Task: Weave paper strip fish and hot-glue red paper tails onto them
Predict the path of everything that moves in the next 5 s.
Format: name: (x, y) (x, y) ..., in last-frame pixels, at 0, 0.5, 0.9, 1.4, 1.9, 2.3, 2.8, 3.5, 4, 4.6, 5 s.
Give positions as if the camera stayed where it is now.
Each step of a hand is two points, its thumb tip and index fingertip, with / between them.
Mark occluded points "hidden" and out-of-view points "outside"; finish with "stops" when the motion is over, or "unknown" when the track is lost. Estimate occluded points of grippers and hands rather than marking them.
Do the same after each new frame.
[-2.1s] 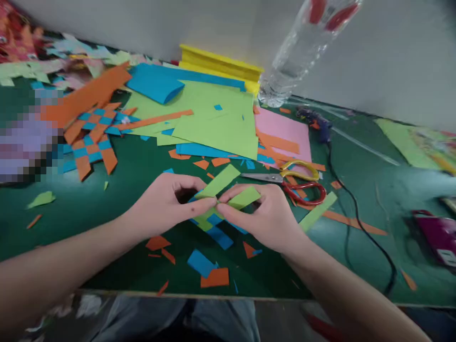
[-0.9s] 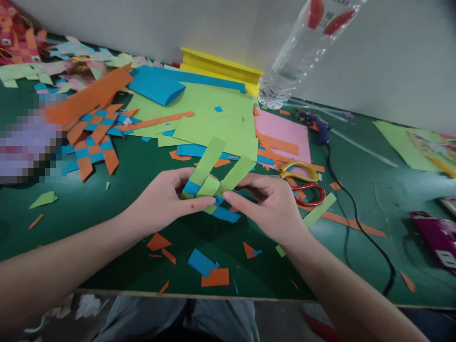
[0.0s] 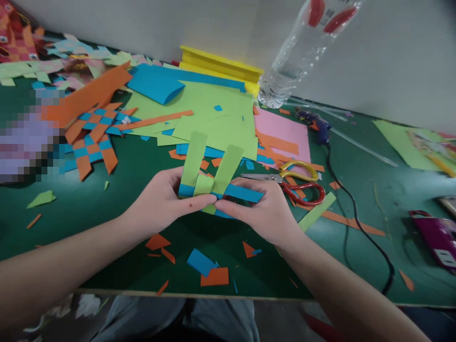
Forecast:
green and blue woven paper fish: (206, 191) (207, 192) (206, 192) (205, 193) (204, 193) (207, 195) (224, 175) (213, 182) (203, 174) (188, 163) (188, 163)
left hand: (217, 202)/(217, 185) (218, 203)/(215, 196) (214, 205)/(215, 195) (216, 207)/(218, 194) (215, 203)/(214, 191) (217, 205)/(214, 203) (209, 191)/(205, 161) (204, 167)/(217, 195) (209, 181)/(208, 185) (199, 166)/(198, 164) (195, 162)/(195, 159)
right hand: (214, 205)/(218, 200) (218, 204)/(220, 205) (218, 201)/(224, 205) (219, 201)/(225, 205) (221, 198)/(221, 185) (222, 195)/(224, 195) (247, 176)/(241, 179) (245, 196)/(233, 206) (246, 186)/(230, 185) (290, 166)/(280, 159) (300, 190)/(284, 171)

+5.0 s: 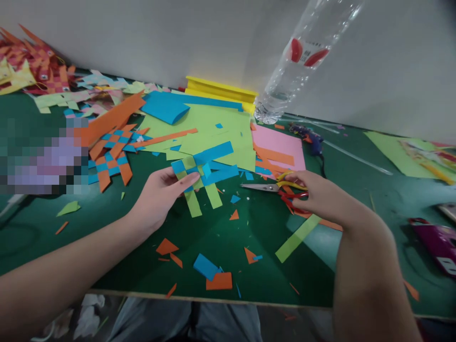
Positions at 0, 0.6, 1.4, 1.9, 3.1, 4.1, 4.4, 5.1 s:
green and blue woven paper fish: (194, 175) (192, 173) (196, 174) (208, 183) (212, 182) (202, 176) (202, 182) (203, 185)
scissors with red and yellow handles: (279, 188) (281, 178) (266, 171) (256, 181) (250, 184) (288, 156) (267, 171) (261, 183)
left hand: (200, 174)/(200, 172) (199, 173)/(197, 166) (193, 166)/(193, 166) (204, 181)/(207, 183) (210, 186)/(215, 182) (203, 179)/(202, 174) (200, 187)/(208, 184) (204, 187)/(210, 186)
right hand: (296, 199)/(281, 181) (291, 190)/(289, 177) (264, 189)/(276, 167) (260, 194)/(266, 172) (258, 198)/(259, 175) (274, 180)/(285, 160) (267, 188)/(279, 165) (269, 189)/(276, 172)

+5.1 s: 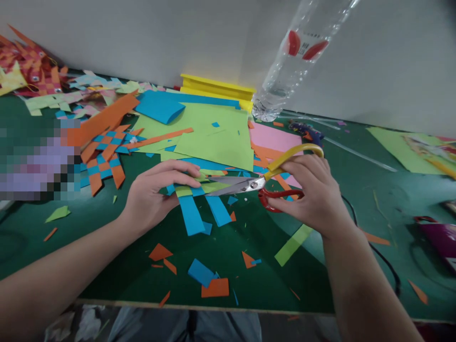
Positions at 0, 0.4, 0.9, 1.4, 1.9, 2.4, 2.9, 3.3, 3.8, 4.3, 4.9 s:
scissors with red and yellow handles: (259, 183) (257, 184) (257, 186) (255, 188) (255, 188) (255, 189) (253, 191) (253, 192) (253, 193) (261, 189) (289, 151)
left hand: (197, 190)/(203, 188) (195, 192)/(203, 189) (195, 193)/(202, 189) (198, 196)/(205, 190) (198, 196)/(203, 191) (201, 199)/(205, 193) (204, 203)/(207, 195) (203, 203)/(207, 195) (204, 204)/(208, 194) (200, 196)/(205, 190) (198, 181)/(195, 177)
right hand: (267, 190)/(274, 172) (265, 191)/(272, 173) (266, 192)/(271, 175) (267, 192)/(267, 178) (268, 193)/(266, 178) (268, 193)/(265, 178) (265, 196)/(262, 178) (266, 196)/(264, 181) (263, 197)/(263, 182) (271, 194)/(274, 179) (286, 172)/(294, 157)

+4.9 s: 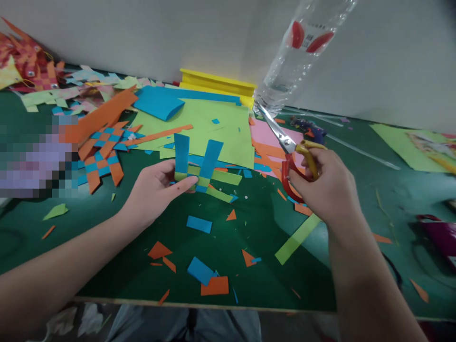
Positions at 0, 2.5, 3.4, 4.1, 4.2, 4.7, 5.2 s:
green and blue woven paper fish: (195, 179) (191, 193) (202, 166) (202, 186) (203, 188) (204, 197) (203, 192)
scissors with red and yellow handles: (291, 148) (246, 203) (256, 178) (258, 188) stops
left hand: (198, 178)/(195, 175) (204, 187)/(187, 193) (194, 183)/(173, 134) (197, 191)/(198, 155) (196, 194)/(204, 180) (196, 197)/(207, 197) (193, 193)/(203, 191)
right hand: (288, 170)/(297, 154) (259, 213)/(247, 191) (265, 194)/(260, 176) (270, 200)/(262, 180) stops

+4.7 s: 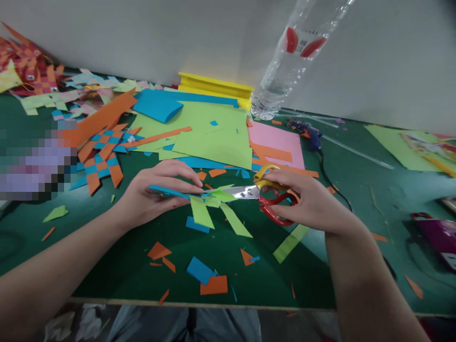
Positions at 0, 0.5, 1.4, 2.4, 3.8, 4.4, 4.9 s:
green and blue woven paper fish: (202, 197) (201, 192) (198, 185) (197, 189) (199, 190) stops
left hand: (194, 197)/(205, 197) (192, 193)/(201, 192) (188, 193)/(195, 189) (184, 196)/(193, 191) (186, 198)/(195, 192) (188, 199)/(197, 192) (191, 201)/(200, 195)
right hand: (266, 205)/(257, 181) (266, 202)/(258, 181) (267, 207)/(257, 179) (261, 209)/(251, 184) (261, 209)/(250, 185) (260, 208)/(249, 190) (261, 209)/(254, 186)

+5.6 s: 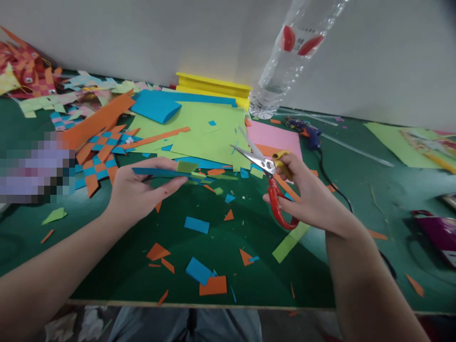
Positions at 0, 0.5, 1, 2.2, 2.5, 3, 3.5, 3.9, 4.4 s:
scissors with red and yellow handles: (271, 167) (287, 146) (249, 183) (250, 186) (251, 188) (254, 184) stops
right hand: (269, 194)/(271, 169) (276, 173)/(287, 152) (260, 199)/(258, 175) (261, 200)/(259, 182) (262, 200)/(259, 185) (266, 197)/(265, 186) (267, 197)/(267, 186) (267, 196)/(265, 182) (265, 197)/(269, 195)

